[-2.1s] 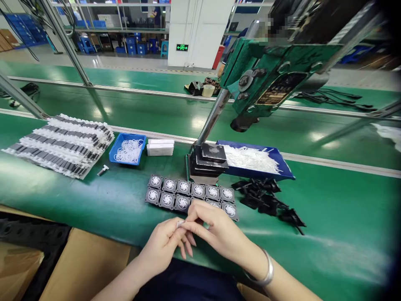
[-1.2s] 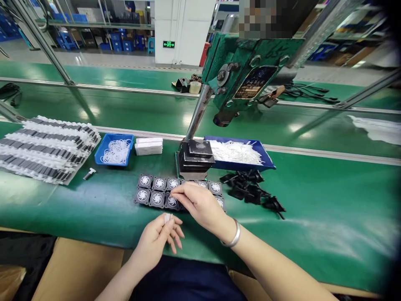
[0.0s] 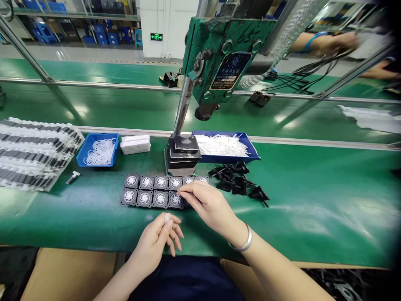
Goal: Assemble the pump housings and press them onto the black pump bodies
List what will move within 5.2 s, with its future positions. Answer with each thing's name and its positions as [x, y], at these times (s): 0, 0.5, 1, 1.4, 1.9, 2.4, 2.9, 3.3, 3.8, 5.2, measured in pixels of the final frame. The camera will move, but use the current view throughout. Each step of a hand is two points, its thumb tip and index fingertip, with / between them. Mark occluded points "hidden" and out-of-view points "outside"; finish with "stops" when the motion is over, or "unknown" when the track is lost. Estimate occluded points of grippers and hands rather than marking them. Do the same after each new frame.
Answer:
bunch of white pins: [167, 218] [170, 217] [179, 221] [178, 219] [182, 218] [187, 221] [187, 220] [188, 220] [191, 231] hidden
left hand: [173, 219]/[179, 225] [174, 220]/[181, 228] [182, 223]/[188, 235] [184, 220]/[189, 227] [186, 219]/[191, 228] [195, 222]/[198, 238] [194, 222]/[199, 229] [195, 221]/[199, 231] [199, 232]/[203, 243] [243, 139]/[233, 133]
right hand: [183, 193]/[178, 193] [179, 210]/[181, 199] [191, 219]/[199, 224] [197, 193]/[197, 194] [194, 190]/[196, 194] [194, 220]/[195, 225] [221, 188]/[216, 188] [214, 191]/[212, 192] [234, 181]/[240, 190] [239, 176]/[236, 186]

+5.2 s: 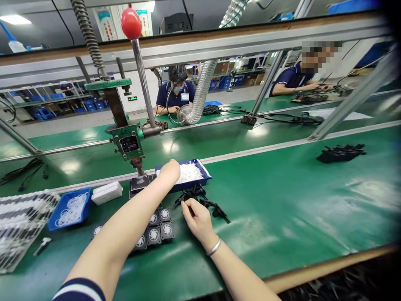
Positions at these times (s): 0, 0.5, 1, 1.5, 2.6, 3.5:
black pump housing with white impeller: [167, 231] [167, 233] [157, 237] [153, 235] [180, 263] [176, 266]
black pump cover with nozzle: hidden hidden hidden [190, 204] [193, 233] [174, 252]
black pump housing with white impeller: [98, 231] [98, 231] [97, 235] [89, 231] stops
black pump housing with white impeller: [113, 230] [113, 230] [112, 231] [102, 228] stops
black pump housing with white impeller: [127, 226] [127, 226] [124, 228] [115, 225] stops
black pump housing with white impeller: [140, 223] [140, 223] [137, 224] [127, 221] stops
black pump housing with white impeller: [154, 218] [154, 218] [147, 222] [138, 218] stops
black pump housing with white impeller: [165, 215] [163, 217] hidden hidden [150, 219] [150, 219]
black pump housing with white impeller: [111, 248] [111, 248] [110, 249] [99, 245] stops
black pump housing with white impeller: [140, 241] [140, 241] [128, 246] [113, 241] stops
black pump housing with white impeller: [154, 236] [154, 236] [142, 241] [126, 236] stops
black pump housing with white impeller: [154, 236] [154, 236] [152, 238] hidden [138, 240] [138, 240]
left hand: [185, 171]/[179, 167] [106, 245]/[101, 211] [105, 262]/[99, 232] unknown
right hand: [183, 203]/[184, 213] [157, 246]/[159, 210] [140, 253]/[141, 217] [187, 206]/[187, 199] [190, 235]/[191, 230] [175, 260]/[173, 251]

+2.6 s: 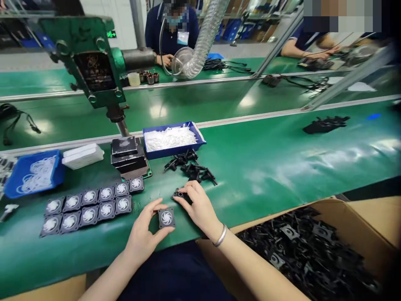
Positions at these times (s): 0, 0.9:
black pump cover with nozzle: [181, 195] [162, 215]
right hand: [178, 197]/[179, 192] [164, 221]/[161, 215]

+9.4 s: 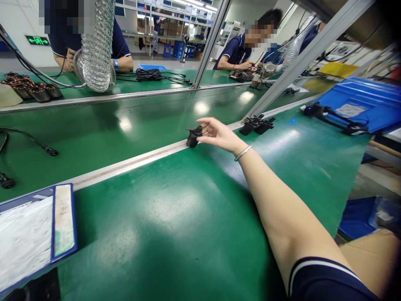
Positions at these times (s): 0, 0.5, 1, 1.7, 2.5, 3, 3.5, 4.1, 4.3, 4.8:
black pump housing with white impeller: [192, 140] [188, 146] [152, 264] [150, 284] [153, 280] [161, 266] [147, 268] [154, 267] [158, 271] [161, 274]
black pump cover with nozzle: [195, 133] [192, 139] [158, 241] [160, 254] [161, 261] [186, 236] [176, 212] stops
white O-ring: hidden hidden hidden hidden hidden [175, 257] [172, 253] [168, 249] [172, 284] [163, 270]
right hand: [199, 140]/[199, 123] [188, 146]/[188, 136] [149, 274]/[144, 241] [152, 288]/[161, 273] [155, 293]/[148, 275] [196, 256]/[182, 253] [169, 224]/[162, 216] [172, 234]/[172, 240] [176, 261]/[176, 267] [169, 254]/[169, 260]

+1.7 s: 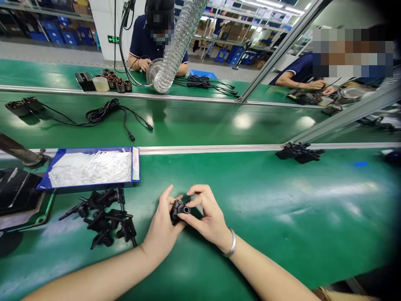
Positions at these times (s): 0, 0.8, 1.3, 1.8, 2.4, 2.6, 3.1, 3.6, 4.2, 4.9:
black pump housing with white impeller: [177, 215] [179, 214] [182, 213] [174, 210] [179, 211] [182, 213] [185, 213] [184, 213] [169, 215] [185, 208]
black pump cover with nozzle: [182, 209] [184, 210] [206, 200] [198, 191] stops
white O-ring: hidden hidden [193, 212] [192, 208] [191, 203] [194, 215] [189, 208] [206, 180] [215, 177] [210, 198]
left hand: [183, 216]/[173, 189] [180, 218]/[177, 191] [183, 218]/[181, 196] [176, 212]/[178, 198] [178, 219]/[181, 196] [187, 225]/[186, 197] [185, 223]/[188, 199] [186, 220]/[188, 212] [167, 216]/[178, 211] [184, 216]/[183, 194]
right hand: [182, 213]/[188, 208] [182, 216]/[181, 205] [214, 203]/[208, 196] [194, 193]/[191, 186] [196, 197]/[196, 200] [199, 206]/[199, 208] [194, 203]/[195, 204] [215, 182]/[212, 183] [219, 179]/[217, 181] [214, 194]/[214, 197]

